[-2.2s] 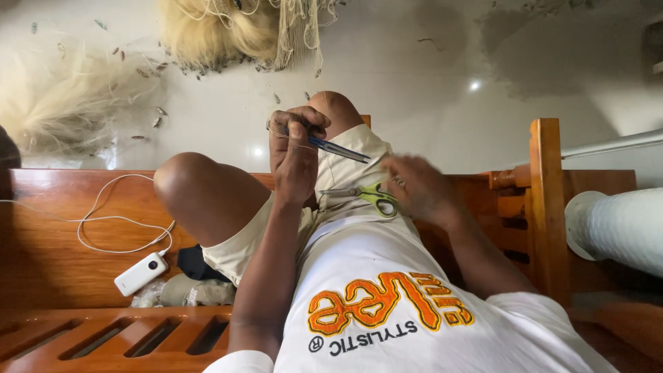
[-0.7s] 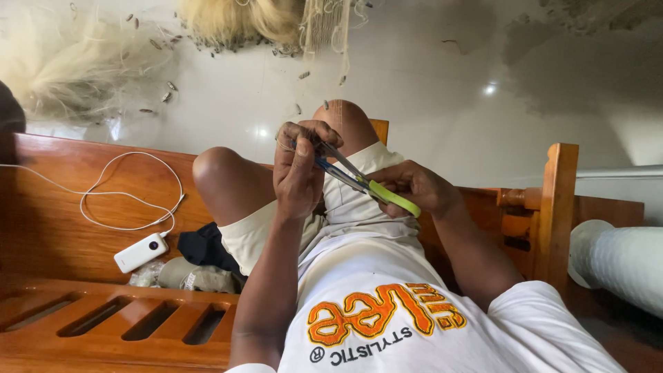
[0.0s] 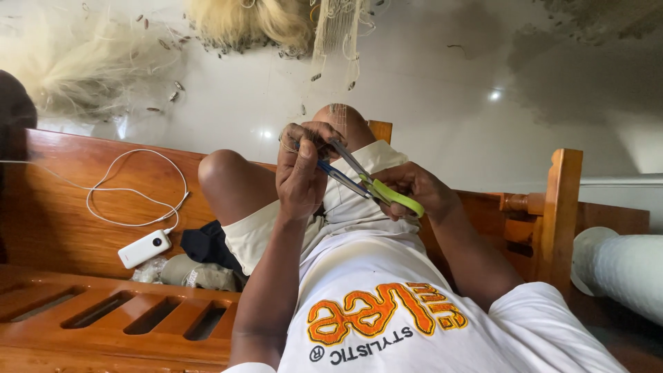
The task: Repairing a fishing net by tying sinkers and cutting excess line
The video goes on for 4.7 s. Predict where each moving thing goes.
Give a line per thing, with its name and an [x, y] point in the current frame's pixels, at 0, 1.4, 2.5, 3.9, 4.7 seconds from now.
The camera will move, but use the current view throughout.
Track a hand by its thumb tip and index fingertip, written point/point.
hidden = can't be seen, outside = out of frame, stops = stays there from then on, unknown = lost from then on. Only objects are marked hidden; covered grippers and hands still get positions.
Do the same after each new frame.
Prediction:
green-handled scissors: [373, 186] [385, 219] stops
blue netting needle: [340, 176] [406, 146] [591, 126] [463, 110] [587, 157]
fishing net with sinkers: [336, 62] [391, 46] [480, 57] [389, 55] [486, 55]
left hand: [303, 142]/[312, 144] [396, 135]/[386, 123] [299, 71]/[300, 57] [339, 138]/[344, 127] [355, 41]/[372, 29]
right hand: [396, 213]/[365, 187] [400, 151]/[399, 140] [622, 106]/[607, 106] [463, 95]/[441, 111] [609, 134]/[595, 133]

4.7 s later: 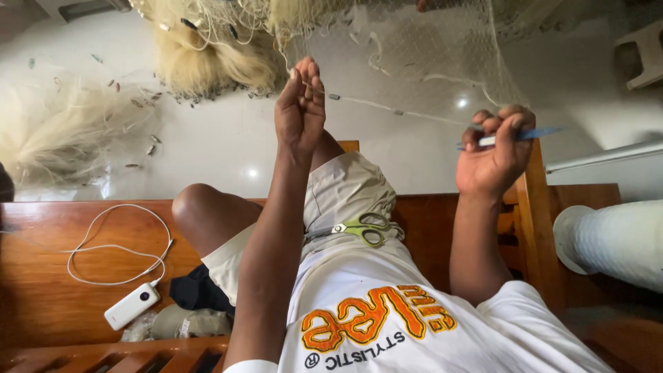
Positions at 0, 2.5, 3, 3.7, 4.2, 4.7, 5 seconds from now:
blue netting needle: [506, 138] hidden hidden [567, 107] [512, 97] [490, 108] [469, 119]
fishing net with sinkers: [404, 67] [464, 51] [476, 58] [354, 56] [318, 88] [287, 92] [260, 96]
left hand: [295, 73]/[309, 61] [335, 37]/[336, 62] [341, 26]/[343, 33] [10, 158]/[5, 161] outside outside outside

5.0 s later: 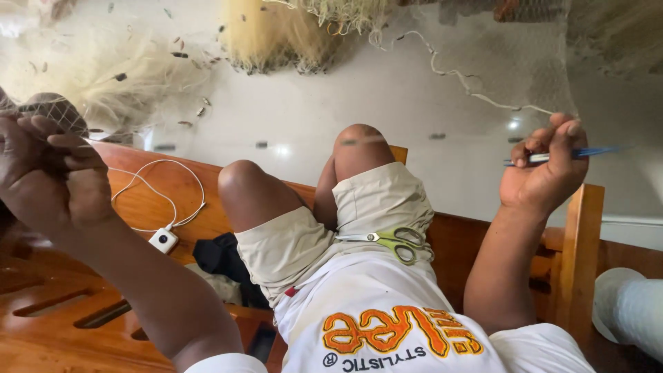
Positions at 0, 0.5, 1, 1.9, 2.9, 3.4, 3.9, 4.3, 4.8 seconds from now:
green-handled scissors: [384, 239] [384, 239] [384, 239] [384, 239] [387, 235] [421, 219] [416, 227] stops
blue netting needle: [559, 155] [498, 169] [449, 179] [428, 171] [404, 235] [418, 239] [438, 246] [439, 244] [445, 250]
fishing net with sinkers: [342, 88] [337, 93] [409, 105] [375, 105] [362, 124] [360, 142] [373, 162] [372, 156] [370, 156]
left hand: [9, 126]/[9, 122] [24, 144]/[23, 124] [353, 150]/[351, 145] [334, 155]/[344, 157] [343, 180]/[330, 181] [352, 214]/[338, 210] [369, 224]/[352, 215] stops
right hand: [569, 124]/[555, 123] [487, 145]/[484, 145] [428, 162]/[420, 162] [407, 162]/[399, 166] [404, 248]/[395, 223] [425, 228]/[424, 202] [427, 233]/[417, 209] stops

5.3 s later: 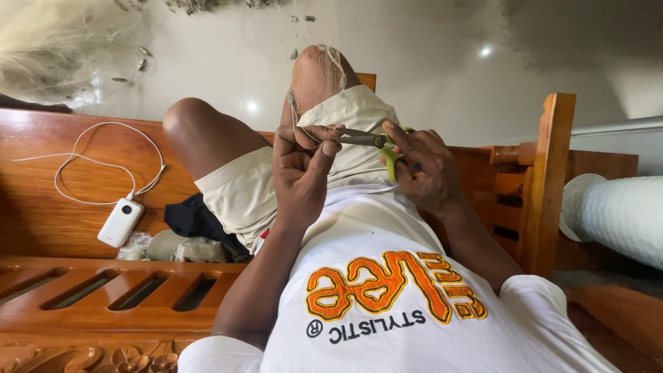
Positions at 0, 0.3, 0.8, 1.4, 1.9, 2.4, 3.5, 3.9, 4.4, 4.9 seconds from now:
green-handled scissors: [383, 143] [383, 143] [389, 132] [393, 130] [394, 130] [376, 168] [367, 158] stops
blue netting needle: [414, 167] [417, 165] [421, 162] [425, 162] [426, 162] hidden [434, 69] [436, 58] [490, 42] [576, 52]
fishing net with sinkers: [319, 62] [319, 63] [320, 61] [323, 60] [327, 59] [312, 51] [329, 39] [343, 40] [316, 51] [316, 61]
left hand: [331, 144]/[312, 143] [330, 144]/[312, 145] [323, 134]/[306, 138] [333, 133]/[315, 139] [338, 135]/[322, 139] [297, 101]/[287, 88] [356, 157]/[334, 106] [370, 126]/[338, 109] [340, 137]/[315, 117] [332, 143]/[310, 120]
right hand: [392, 156]/[383, 124] [392, 157]/[380, 123] [399, 149]/[393, 116] [403, 141]/[400, 111] [399, 140]/[402, 113] [393, 181]/[388, 157] [442, 51]/[410, 66] [452, 26]/[417, 42] [500, 41]/[466, 30] [611, 51]/[557, 35]

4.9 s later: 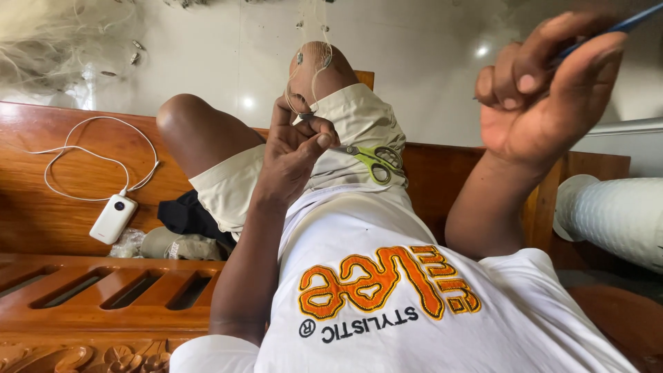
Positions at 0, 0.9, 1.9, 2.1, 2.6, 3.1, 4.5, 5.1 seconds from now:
blue netting needle: [575, 49] [480, 49] [379, 124] [384, 116] [375, 119] [373, 117] [372, 128] [358, 125]
fishing net with sinkers: [312, 54] [302, 50] [309, 58] [303, 59] [301, 58] [297, 60] [308, 75] [307, 73]
left hand: [328, 138]/[305, 114] [344, 127]/[311, 119] [328, 136]/[303, 119] [314, 129]/[304, 122] [296, 123]/[283, 118] [305, 130]/[283, 121] [315, 144]/[291, 134] [314, 140]/[289, 136]
right hand: [610, 47]/[556, 31] [500, 33]/[447, 41] [337, 133]/[335, 128] [340, 119]/[341, 117] [333, 122]/[333, 122] [330, 120]/[329, 122] [334, 135]/[335, 135] [355, 119]/[334, 97]

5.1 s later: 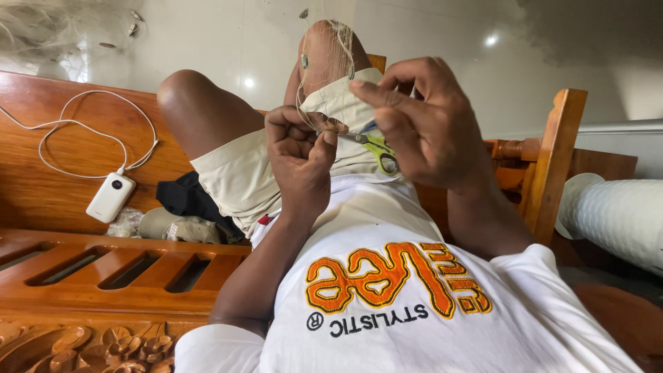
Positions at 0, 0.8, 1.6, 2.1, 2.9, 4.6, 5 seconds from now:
blue netting needle: [381, 119] [353, 110] [390, 197] [370, 110] [397, 117] hidden [357, 83]
fishing net with sinkers: [326, 58] [337, 51] [331, 33] [337, 37] [333, 40] [315, 23] [316, 22]
left hand: [330, 131]/[303, 125] [340, 127]/[310, 112] [337, 102]/[302, 86] [337, 107]/[300, 92] [335, 105]/[304, 95] [279, 104]/[300, 95] [284, 100]/[302, 97]
right hand: [379, 112]/[357, 87] [362, 118]/[349, 108] [352, 242]/[340, 239] [372, 114]/[367, 96] [379, 121]/[373, 112] [397, 134]/[383, 143] [345, 87]/[350, 76]

